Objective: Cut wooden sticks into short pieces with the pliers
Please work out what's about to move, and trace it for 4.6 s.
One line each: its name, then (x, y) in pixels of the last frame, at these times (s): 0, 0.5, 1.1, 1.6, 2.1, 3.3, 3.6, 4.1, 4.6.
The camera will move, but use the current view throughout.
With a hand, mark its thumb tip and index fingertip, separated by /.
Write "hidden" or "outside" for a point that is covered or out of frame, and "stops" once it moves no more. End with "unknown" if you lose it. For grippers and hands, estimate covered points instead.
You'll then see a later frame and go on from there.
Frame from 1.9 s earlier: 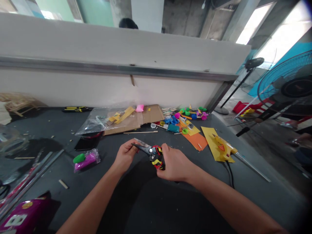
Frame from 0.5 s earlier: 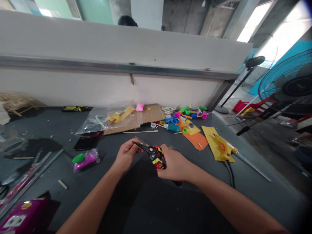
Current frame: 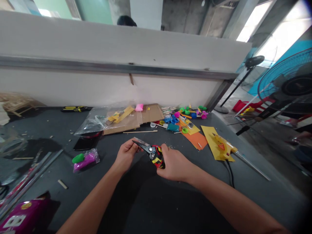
black, yellow and red cutting pliers: (157, 157) (156, 157) (171, 145) (173, 143) stops
short wooden stick: (136, 143) (136, 143) (137, 140) (155, 148) stops
left hand: (139, 143)/(141, 146) (139, 143)/(141, 147) (138, 139)/(139, 147) (154, 149)/(155, 152) (158, 152)/(159, 154) (156, 151)/(156, 155) (156, 153)/(158, 154) stops
right hand: (159, 168)/(161, 154) (158, 168)/(160, 154) (174, 153)/(175, 142) (156, 150)/(154, 148) (158, 149)/(156, 148) (159, 147)/(156, 144) (161, 144)/(159, 145) (160, 146)/(159, 146) (158, 149)/(158, 147)

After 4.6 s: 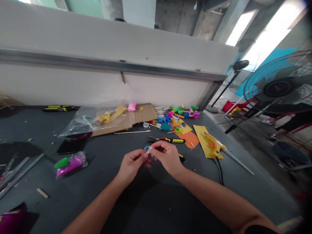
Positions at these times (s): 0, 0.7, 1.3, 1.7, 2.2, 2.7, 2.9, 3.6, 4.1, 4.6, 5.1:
short wooden stick: (149, 151) (145, 155) (129, 140) (130, 141) (126, 143) (129, 146) (130, 146) (132, 149) (133, 149) (132, 146) (132, 146)
short wooden stick: hidden hidden hidden hidden (133, 140) (133, 145) (132, 146) (133, 148) (135, 147) (133, 144) (134, 143)
left hand: (149, 155)/(151, 157) (148, 157)/(151, 164) (131, 142)/(132, 141) (132, 143)/(133, 142) (130, 143)/(132, 143) (131, 145)/(134, 147) (132, 146)/(135, 147) (134, 149)/(137, 150) stops
right hand: (150, 150)/(150, 148) (148, 152)/(149, 154) (170, 128)/(168, 129) (167, 132)/(167, 133) (134, 141)/(135, 134) (133, 141)/(134, 139) (131, 142)/(133, 141) (132, 146)/(133, 143) (134, 142)/(135, 142) (133, 141)/(134, 139) (132, 142)/(132, 143)

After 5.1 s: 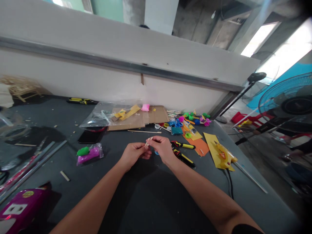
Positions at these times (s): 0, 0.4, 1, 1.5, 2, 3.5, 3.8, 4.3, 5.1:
black, yellow and red cutting pliers: (177, 148) (177, 148) (177, 148) (176, 148) (169, 155) (164, 159) (164, 158) (165, 158) (165, 161)
short wooden stick: (147, 144) (146, 142) (145, 143) (145, 142) (142, 140) (143, 142) (143, 141) stops
left hand: (150, 146)/(151, 149) (147, 142)/(150, 139) (150, 145)/(150, 144) (148, 144)/(148, 143) (143, 141)/(144, 139) (143, 144)/(146, 142) (144, 144)/(145, 141) (144, 144)/(146, 144) (144, 142)/(144, 145)
right hand: (148, 140)/(147, 141) (148, 141)/(147, 142) (154, 135)/(154, 134) (178, 159)/(178, 143) (172, 162)/(170, 151) (163, 167)/(164, 159) (163, 167)/(164, 159) (164, 167)/(164, 159) (164, 169)/(161, 165)

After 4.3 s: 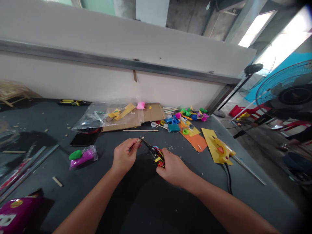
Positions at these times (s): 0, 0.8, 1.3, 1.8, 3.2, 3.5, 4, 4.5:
short wooden stick: (138, 140) (137, 139) (141, 140) (142, 141) (145, 144) (144, 144) (145, 143) (141, 140)
right hand: (161, 166)/(161, 158) (161, 168)/(157, 164) (161, 166)/(160, 163) (161, 169)/(158, 165) (162, 172)/(158, 166) (162, 173)/(158, 166) (161, 172)/(158, 164) (160, 167)/(161, 157)

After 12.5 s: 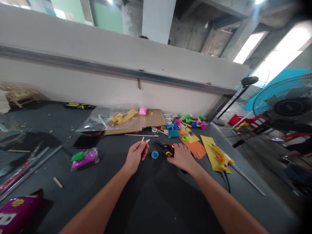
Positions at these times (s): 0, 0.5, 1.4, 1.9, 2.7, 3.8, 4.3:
short wooden stick: (142, 140) (156, 148) (160, 153) (162, 152) (159, 155) (160, 152) (152, 150)
short wooden stick: (147, 141) (161, 150) (162, 151) (163, 151) (160, 156) (162, 151) (153, 150)
left hand: (146, 141)/(148, 148) (159, 149)/(159, 159) (161, 154)/(160, 163) (161, 156)/(161, 160) (163, 156)/(161, 163) (156, 156)/(155, 150) (151, 155)/(150, 149)
right hand: (169, 158)/(173, 147) (160, 151)/(156, 151) (162, 149)/(162, 152) (164, 148)/(163, 151) (160, 151)/(158, 152) (163, 148)/(162, 148) (153, 146)/(152, 147)

